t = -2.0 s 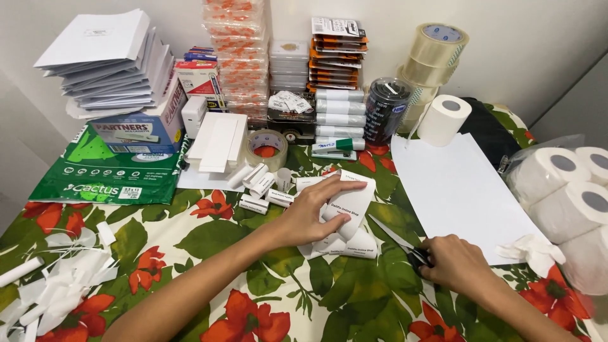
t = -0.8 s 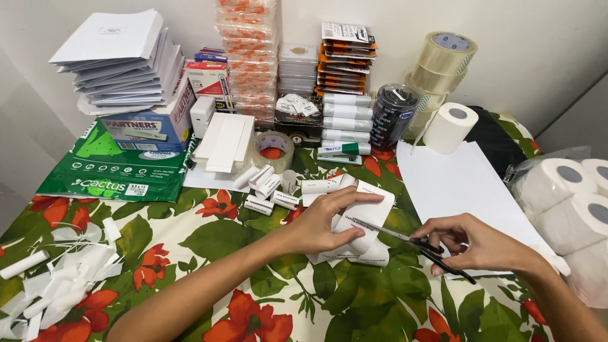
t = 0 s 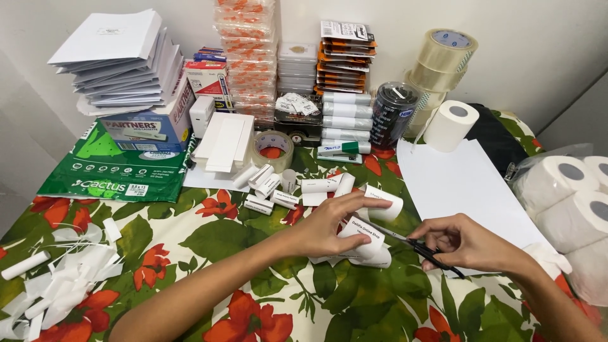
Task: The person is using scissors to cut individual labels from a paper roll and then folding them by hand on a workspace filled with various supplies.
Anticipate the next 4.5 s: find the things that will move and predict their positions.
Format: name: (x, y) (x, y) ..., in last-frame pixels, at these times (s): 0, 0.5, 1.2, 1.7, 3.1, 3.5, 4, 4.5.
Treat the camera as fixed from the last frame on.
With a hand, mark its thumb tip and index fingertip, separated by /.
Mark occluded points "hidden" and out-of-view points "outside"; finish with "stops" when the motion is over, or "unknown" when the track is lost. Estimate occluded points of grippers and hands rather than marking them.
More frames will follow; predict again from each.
black-handled scissors: (414, 245) (423, 251) (422, 272) stops
long curled strip of printed labels: (363, 239) (357, 237) (361, 242) (352, 234) (385, 236) (370, 244) (379, 250) (411, 247)
small curled paper label: (383, 202) (375, 192) (382, 196) (279, 177) hidden hidden hidden hidden
left hand: (369, 241)/(387, 206) (364, 231)/(380, 196) (370, 235)/(391, 199) (282, 172)/(286, 160) (378, 234)/(372, 189) (375, 229)/(383, 215) (377, 230)/(387, 233) (386, 269)/(386, 251)
right hand: (420, 268)/(407, 245) (425, 272)/(433, 257) (376, 236)/(370, 238) (376, 227)/(380, 232) (398, 237)/(394, 233) (418, 236)/(406, 201) (405, 260)/(391, 234) (442, 246)/(419, 214)

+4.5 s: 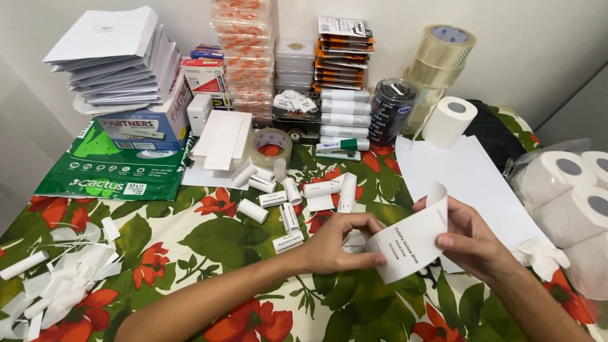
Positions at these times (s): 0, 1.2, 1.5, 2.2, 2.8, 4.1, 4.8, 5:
black-handled scissors: (428, 271) (411, 249) (414, 237) (419, 243) (415, 240) (415, 241) (423, 263) (423, 263)
long curled strip of printed labels: (409, 242) (369, 237) (364, 231) (360, 234) (360, 233) (351, 248) (367, 250) (368, 251)
small curled paper label: hidden hidden hidden hidden hidden (366, 206) (383, 204) (386, 205)
left hand: (383, 264)/(383, 246) (368, 236)/(375, 207) (367, 234)/(372, 215) (364, 239)/(374, 212) (363, 238)/(374, 210) (361, 242)/(374, 211) (381, 245)/(393, 207) (383, 242)/(396, 211)
right hand: (438, 241)/(416, 209) (425, 266)/(422, 255) (421, 259)/(420, 238) (437, 277)/(420, 250) (430, 268)/(416, 248) (429, 269)/(415, 247) (410, 259)/(409, 255) (382, 248)/(372, 229)

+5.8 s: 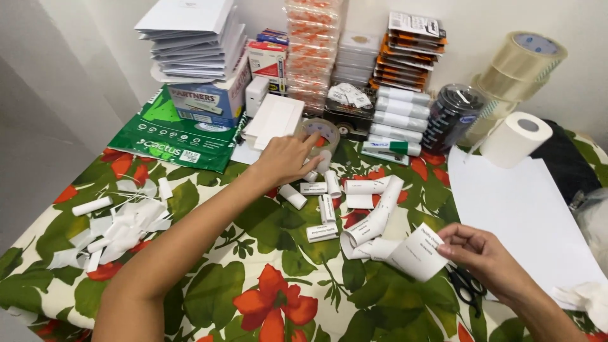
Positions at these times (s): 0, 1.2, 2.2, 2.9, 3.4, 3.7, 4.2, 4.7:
black-handled scissors: (461, 280) (461, 280) (456, 269) (513, 259) (490, 261) stops
long curled strip of printed labels: (399, 249) (437, 241) (417, 222) (417, 225) (424, 237) (422, 236) (418, 245) (419, 248)
left hand: (323, 156)/(317, 132) (427, 194)/(441, 199) (423, 233)/(436, 194) (418, 238)/(436, 198) (424, 249)/(448, 210) stops
right hand: (439, 250)/(433, 245) (504, 250)/(481, 239) (464, 296)/(467, 269) (524, 292)/(508, 264) (492, 298)/(470, 265) (489, 297)/(471, 266) (483, 294)/(471, 269) (480, 289)/(468, 267)

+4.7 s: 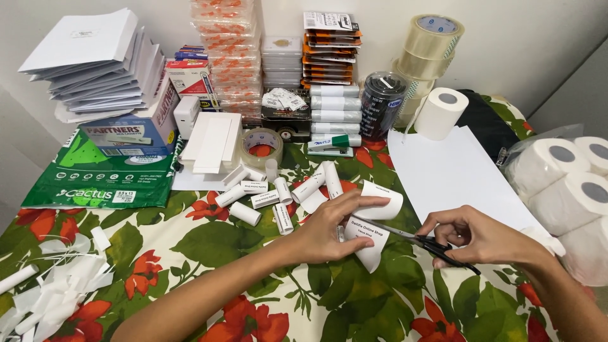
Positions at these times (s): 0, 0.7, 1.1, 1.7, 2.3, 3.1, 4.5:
black-handled scissors: (421, 241) (434, 244) (426, 241) (421, 256) stops
long curled strip of printed labels: (366, 241) (360, 237) (349, 238) (343, 238) (335, 236) (339, 237) (398, 222)
small curled paper label: (381, 201) (372, 179) (369, 178) (357, 183) (246, 182) hidden hidden
left hand: (371, 244)/(385, 202) (374, 226)/(379, 183) (372, 207)/(373, 187) (354, 194)/(363, 189) (243, 189)/(245, 168) (323, 233)/(319, 221) (393, 227)/(392, 162)
right hand: (431, 264)/(418, 244) (435, 270)/(431, 248) (433, 266)/(437, 250) (416, 261)/(421, 255) (338, 235)/(342, 234) (350, 259)/(355, 256) (413, 208)/(402, 159)

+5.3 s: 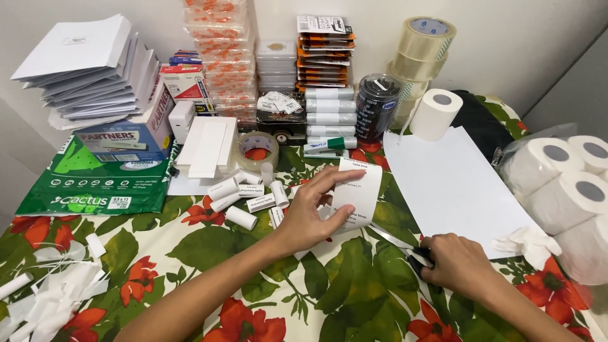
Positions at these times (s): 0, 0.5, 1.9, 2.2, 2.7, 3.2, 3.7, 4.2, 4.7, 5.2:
black-handled scissors: (409, 250) (449, 247) (420, 246) (426, 248) (419, 248) (418, 262) stops
long curled strip of printed labels: (355, 199) (363, 207) (366, 243) (365, 242) (369, 241) (370, 243) (359, 249) (337, 246) stops
small curled paper label: hidden hidden (384, 202) (382, 200) (384, 198) (385, 202) (326, 181) (288, 186) (244, 180) (244, 183)
left hand: (351, 206)/(361, 174) (361, 228)/(370, 182) (372, 249)/(389, 196) (373, 247)/(387, 195) (376, 244)/(389, 193) (375, 244)/(390, 195) (325, 211)/(331, 176) (282, 210)/(290, 177) (235, 200)/(236, 175) (255, 204)/(253, 180)
right hand: (428, 270)/(426, 259) (459, 282)/(437, 246) (430, 274)/(419, 251) (438, 278)/(424, 251) (426, 267)/(441, 256) (397, 253)/(390, 246) (403, 254)/(406, 255) (308, 191)/(308, 180) (254, 179)/(255, 180) (275, 191)/(277, 182)

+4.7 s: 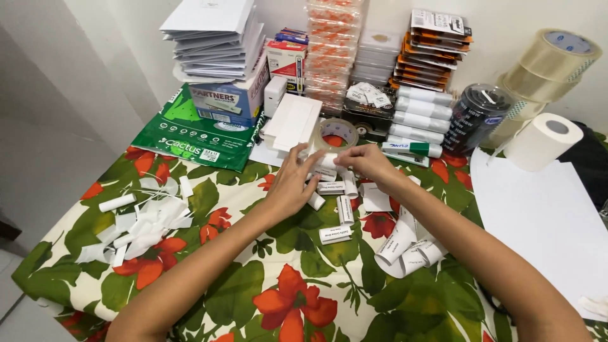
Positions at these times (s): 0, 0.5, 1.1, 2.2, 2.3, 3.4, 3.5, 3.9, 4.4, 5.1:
black-handled scissors: (494, 299) (494, 299) (494, 299) (494, 299) (494, 299) (486, 277) (489, 279) (499, 292) (520, 307) (495, 281)
long curled strip of printed labels: (404, 249) (404, 249) (415, 247) (454, 245) (461, 242) (437, 194) (438, 193) (438, 204) (435, 218) (445, 226)
left hand: (318, 178)/(323, 155) (333, 187)/(335, 164) (418, 244)/(432, 222) (454, 211)/(460, 208) (459, 218)/(463, 211) (434, 196)/(449, 172) (435, 206)/(448, 167) (419, 224)/(456, 182) (432, 226)/(460, 202) (448, 246)/(467, 211)
right hand: (337, 163)/(336, 164) (356, 179)/(357, 172) (450, 253)/(453, 251) (487, 246)/(484, 240) (496, 240)/(491, 237) (494, 301)/(497, 274) (496, 304)/(499, 275) (520, 314)/(497, 292) outside/(508, 307) (513, 318)/(487, 283)

